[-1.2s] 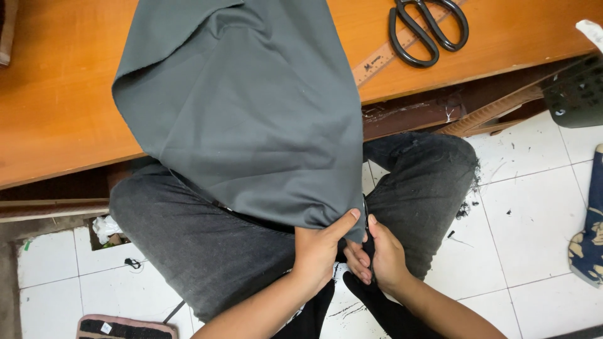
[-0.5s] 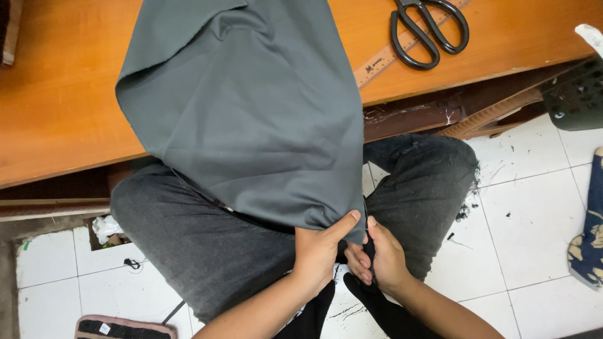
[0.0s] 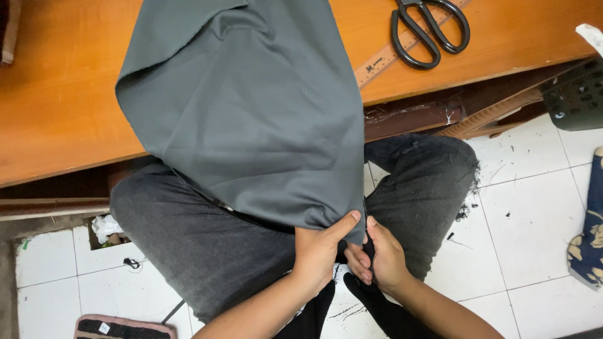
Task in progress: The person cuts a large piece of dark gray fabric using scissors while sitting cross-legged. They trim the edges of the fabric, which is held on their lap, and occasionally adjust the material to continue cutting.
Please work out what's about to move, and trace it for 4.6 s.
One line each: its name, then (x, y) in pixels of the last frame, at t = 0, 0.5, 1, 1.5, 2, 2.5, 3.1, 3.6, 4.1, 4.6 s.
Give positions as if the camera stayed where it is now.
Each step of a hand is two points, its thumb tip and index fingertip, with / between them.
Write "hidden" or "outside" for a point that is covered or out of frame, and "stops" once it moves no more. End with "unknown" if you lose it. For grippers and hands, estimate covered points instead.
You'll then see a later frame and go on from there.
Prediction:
left hand: (358, 212)/(350, 221) (358, 212)/(349, 221) (358, 213)/(348, 218) (358, 214)/(348, 220) (359, 213)/(349, 217) (360, 214)/(350, 217) (358, 215)/(345, 207) stops

